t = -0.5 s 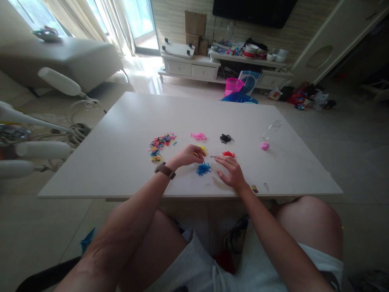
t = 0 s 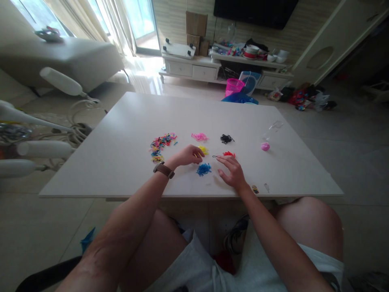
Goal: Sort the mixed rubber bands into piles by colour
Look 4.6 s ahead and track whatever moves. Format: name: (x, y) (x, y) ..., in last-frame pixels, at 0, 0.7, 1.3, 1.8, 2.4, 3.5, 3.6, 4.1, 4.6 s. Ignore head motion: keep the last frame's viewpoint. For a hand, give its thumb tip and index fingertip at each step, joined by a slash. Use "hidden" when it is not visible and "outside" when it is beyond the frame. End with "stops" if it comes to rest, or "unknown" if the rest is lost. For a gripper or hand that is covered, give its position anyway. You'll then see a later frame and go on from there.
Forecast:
black rubber band: (215, 157) (229, 140) hidden hidden hidden hidden hidden hidden hidden
left hand: (202, 162)/(205, 159) (166, 131)/(167, 129) (164, 146)/(166, 143) (167, 144)/(169, 144) (168, 144)/(170, 142) (164, 141)/(166, 140) (163, 141)/(165, 140) (173, 141)/(175, 141) (174, 144)/(178, 143)
right hand: (219, 168)/(215, 159) (230, 143)/(229, 137) (225, 161)/(221, 154) (224, 161)/(220, 156) (224, 161)/(220, 158) stops

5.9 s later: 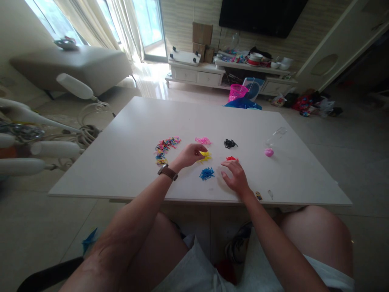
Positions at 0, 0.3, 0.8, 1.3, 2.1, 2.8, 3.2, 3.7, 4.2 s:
red rubber band: hidden hidden (213, 163) (214, 163) (216, 161) (217, 161) (224, 158) (236, 160) hidden
blue rubber band: hidden hidden hidden hidden (215, 161) (215, 160) (210, 163) (207, 169) hidden
left hand: (205, 157)/(207, 154) (209, 161)/(211, 160) (215, 164)/(214, 161) (216, 164)/(214, 162) (204, 153)/(202, 152) (215, 162)/(215, 162) (207, 164)/(208, 164) (202, 169)/(208, 172) (201, 166)/(207, 167)
right hand: (223, 172)/(219, 165) (220, 176)/(217, 164) (219, 179)/(214, 163) (219, 179)/(215, 162) (221, 175)/(218, 161) (221, 176)/(217, 161) (227, 168)/(223, 158) (238, 162)/(235, 158) (240, 162)/(237, 160)

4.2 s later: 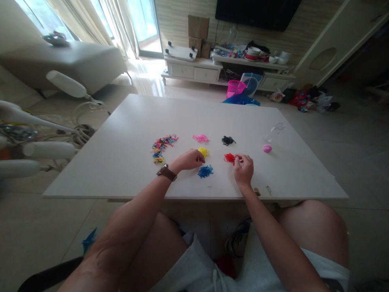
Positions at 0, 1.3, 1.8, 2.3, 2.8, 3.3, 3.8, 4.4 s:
left hand: (199, 163)/(205, 165) (163, 150)/(164, 147) unknown

